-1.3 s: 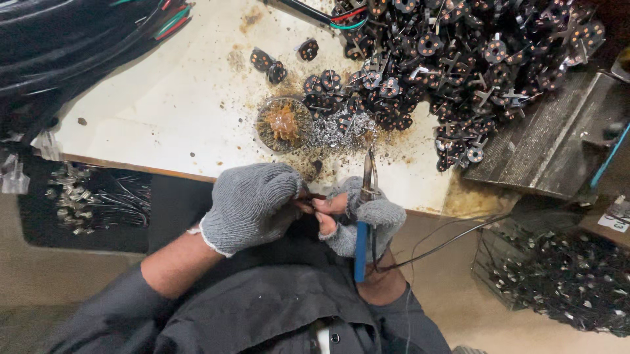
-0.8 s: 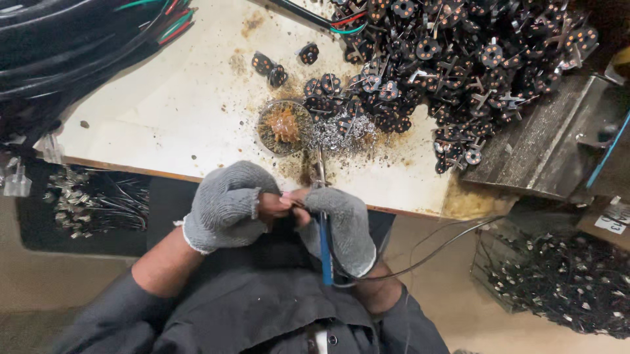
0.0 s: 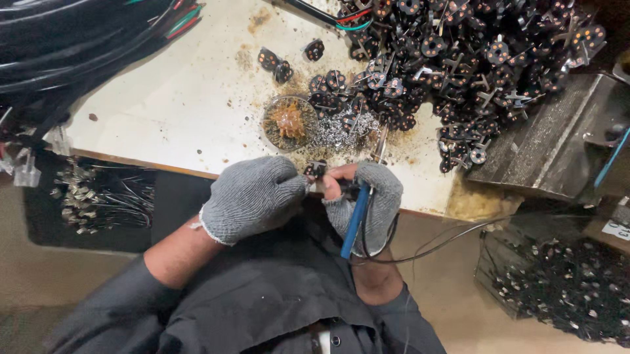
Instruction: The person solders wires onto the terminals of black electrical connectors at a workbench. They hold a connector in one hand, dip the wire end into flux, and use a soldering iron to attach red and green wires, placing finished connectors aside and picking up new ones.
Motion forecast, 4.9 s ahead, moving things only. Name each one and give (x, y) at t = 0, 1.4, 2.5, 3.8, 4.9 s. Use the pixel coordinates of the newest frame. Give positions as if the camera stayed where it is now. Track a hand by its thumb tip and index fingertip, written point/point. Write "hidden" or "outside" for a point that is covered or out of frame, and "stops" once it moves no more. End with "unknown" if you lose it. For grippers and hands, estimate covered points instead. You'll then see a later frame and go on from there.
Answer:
blue-handled soldering iron: (364, 194) (380, 216) (377, 227) (375, 216) (367, 204)
black cable with red and green wires: (307, 189) (294, 214) (298, 219) (288, 208) (296, 202)
left hand: (299, 201)/(297, 192) (272, 244)/(277, 214) (300, 224)/(291, 217) (294, 224)/(301, 182) (294, 207)/(297, 196)
right hand: (323, 177)/(343, 173) (329, 206)/(332, 203) (317, 222)/(329, 216) (322, 213)/(331, 211) (313, 202)/(354, 187)

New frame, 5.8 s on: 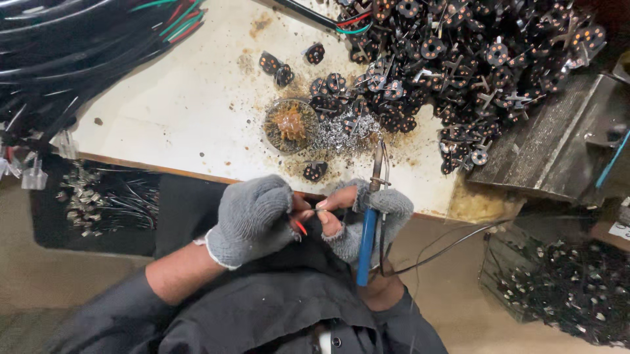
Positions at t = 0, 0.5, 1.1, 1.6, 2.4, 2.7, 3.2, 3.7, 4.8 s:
blue-handled soldering iron: (372, 209) (365, 190) (355, 187) (341, 192) (351, 231) (349, 230) (343, 229) (342, 229) (334, 232)
black cable with red and green wires: (300, 216) (242, 128) (250, 133) (254, 187) (297, 186) stops
left hand: (308, 212)/(298, 210) (262, 135)/(248, 133) (268, 133)/(254, 133) (274, 185)/(262, 184) (297, 188)/(284, 184) (301, 179)/(283, 181) (298, 186)/(281, 181) stops
right hand: (321, 213)/(367, 198) (330, 170)/(343, 170) (310, 181)/(340, 171) (300, 183)/(313, 168) (333, 226)/(333, 210) (330, 224)/(329, 210) (324, 227)/(324, 210) (326, 222)/(326, 209) (315, 234)/(317, 219)

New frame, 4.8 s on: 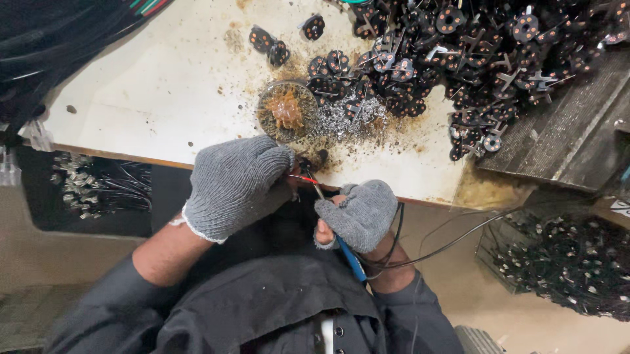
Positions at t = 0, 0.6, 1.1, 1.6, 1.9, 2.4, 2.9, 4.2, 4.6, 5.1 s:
blue-handled soldering iron: (335, 224) (350, 219) (344, 224) (370, 202) (366, 196) (367, 191) (369, 189) (384, 199) stops
black cable with red and green wires: (294, 176) (294, 176) (294, 176) (294, 176) (293, 175) (291, 176) (288, 177) (301, 199) (307, 198) (305, 195)
round black connector: (303, 163) (303, 163) (303, 163) (303, 163) (303, 163) (303, 163) (308, 168) (314, 183) (314, 175) (311, 169)
left hand: (293, 181)/(281, 171) (294, 187)/(279, 171) (292, 187)/(279, 172) (294, 186)/(280, 169) (292, 184)/(279, 169) (293, 184)/(280, 171) (289, 178)/(287, 165) (303, 207)/(305, 191) (302, 206)/(311, 188) (305, 202)/(301, 193)
right hand: (315, 225)/(317, 211) (329, 213)/(336, 199) (327, 215)/(328, 200) (343, 202)/(362, 177) (339, 180)/(345, 174) (327, 179)/(364, 168) (327, 180)/(354, 167) (331, 198)/(378, 185) (334, 197)/(378, 185) (332, 194)/(357, 181)

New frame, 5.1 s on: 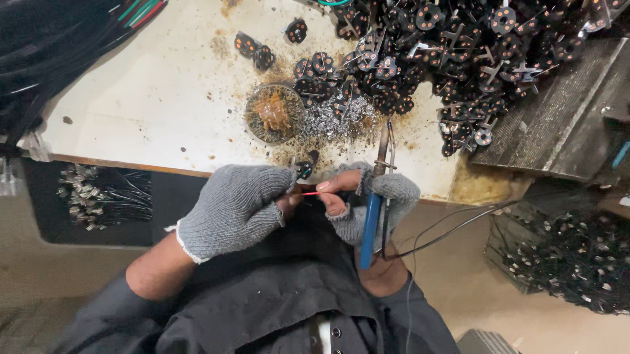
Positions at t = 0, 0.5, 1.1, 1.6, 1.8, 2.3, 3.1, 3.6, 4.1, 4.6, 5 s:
blue-handled soldering iron: (376, 195) (380, 195) (362, 196) (359, 210) (381, 183) (371, 176) (359, 202) (327, 193) (330, 183) (328, 184) (330, 223)
black cable with red and green wires: (296, 195) (296, 191) (295, 194) (288, 203) (219, 130) (224, 116) (268, 215) (288, 194) (286, 175) stops
round black connector: (303, 170) (302, 167) (299, 161) (289, 172) (214, 82) (233, 73) (295, 180) (293, 175) (291, 171) (289, 172) (286, 168)
left hand: (296, 202)/(292, 193) (293, 199)/(292, 196) (287, 209)/(282, 201) (298, 207)/(283, 207) (242, 135)/(219, 143) (251, 125)/(233, 122) (284, 238)/(267, 221) (282, 228)/(273, 210) (281, 183)/(273, 174) (283, 185)/(273, 175) (282, 182)/(269, 179)
right hand: (324, 194)/(348, 180) (325, 191)/(333, 185) (311, 190)/(354, 182) (308, 206)/(335, 201) (325, 180)/(369, 175) (322, 170)/(366, 166) (300, 207)/(317, 175) (300, 182)/(298, 176) (291, 183)/(307, 175) (286, 182)/(300, 166) (304, 225)/(313, 204)

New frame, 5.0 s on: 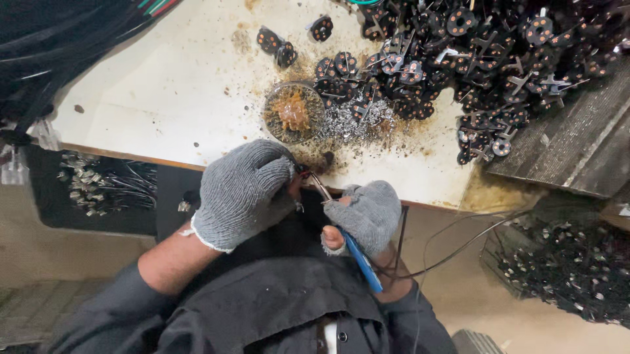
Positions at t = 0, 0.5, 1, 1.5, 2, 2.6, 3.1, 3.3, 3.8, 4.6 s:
blue-handled soldering iron: (343, 228) (333, 225) (333, 225) (338, 232) (337, 229) (370, 210) (412, 134) (407, 157) (378, 191) (359, 193)
round black connector: (359, 109) (359, 109) (359, 109) (359, 109) (359, 109) (359, 109) (366, 112) (355, 129) (330, 167) (325, 168)
right hand: (316, 228)/(325, 207) (318, 225)/(319, 215) (321, 224)/(322, 212) (321, 222)/(319, 214) (319, 227)/(319, 215) (345, 212)/(359, 192) (360, 122)/(413, 106) (358, 134)/(401, 124) (335, 178)/(354, 176) (329, 167)/(332, 163)

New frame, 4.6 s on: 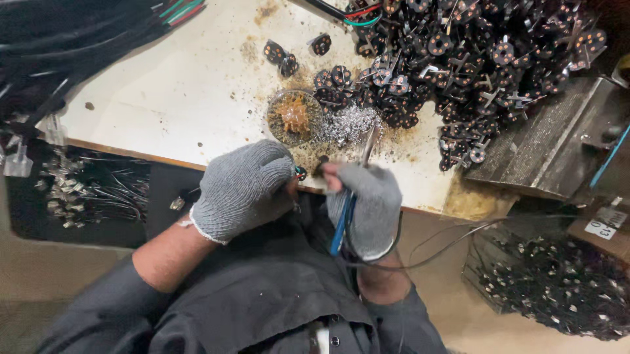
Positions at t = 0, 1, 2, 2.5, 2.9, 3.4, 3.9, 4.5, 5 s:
blue-handled soldering iron: (353, 192) (364, 192) (348, 208) (353, 202) (371, 191) (354, 187) (355, 189) (371, 196) (376, 197)
round black connector: (299, 173) (303, 172) (306, 174) (314, 183) (362, 120) hidden hidden hidden hidden
round black connector: (322, 169) (330, 162) (330, 156) (330, 153) (328, 156) (325, 160) stops
left hand: (293, 185)/(284, 178) (299, 181)/(291, 177) (294, 184)/(288, 173) (300, 187)/(293, 178) (270, 171)/(274, 155) (163, 107)/(164, 97) unknown
right hand: (326, 168)/(329, 164) (327, 173)/(340, 159) (325, 190)/(316, 174) (310, 191)/(328, 166) (339, 169)/(351, 155) (333, 168)/(346, 159) (320, 169)/(339, 165) (323, 195)/(348, 181) (323, 195)/(348, 183)

